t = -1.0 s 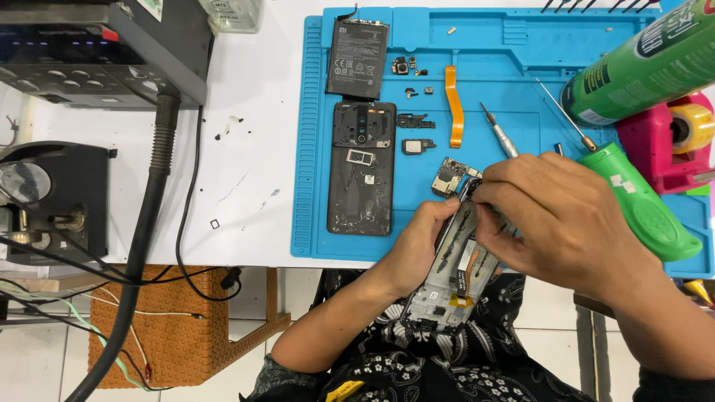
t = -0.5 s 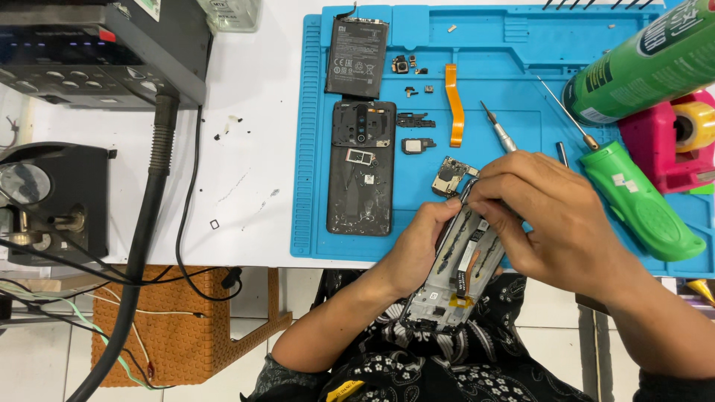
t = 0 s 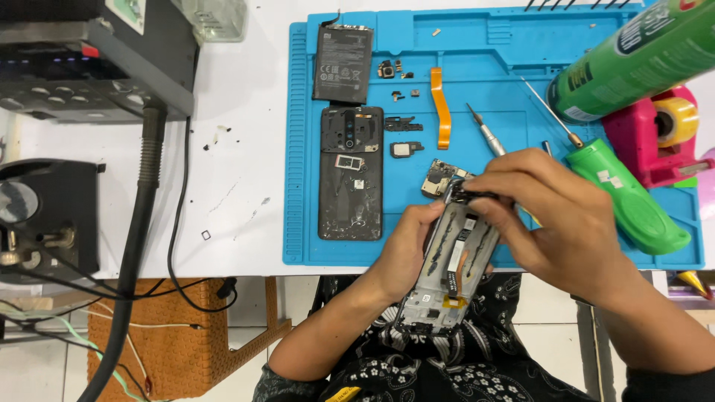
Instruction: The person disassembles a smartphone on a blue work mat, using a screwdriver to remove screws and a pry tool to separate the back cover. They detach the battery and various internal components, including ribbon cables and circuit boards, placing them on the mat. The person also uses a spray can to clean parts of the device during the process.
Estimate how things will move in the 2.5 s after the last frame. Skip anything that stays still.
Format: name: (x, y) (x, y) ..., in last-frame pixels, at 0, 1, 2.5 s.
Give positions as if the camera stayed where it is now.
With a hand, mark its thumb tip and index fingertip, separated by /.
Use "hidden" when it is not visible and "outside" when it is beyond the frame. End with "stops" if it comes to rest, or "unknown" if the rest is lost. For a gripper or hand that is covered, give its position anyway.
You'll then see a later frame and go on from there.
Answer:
green spray can: (635, 61) outside (550, 288)
left hand: (442, 208)/(484, 217) (440, 206)/(504, 201) (429, 210)/(489, 187)
right hand: (483, 201)/(478, 192) outside (506, 302)/(494, 218)

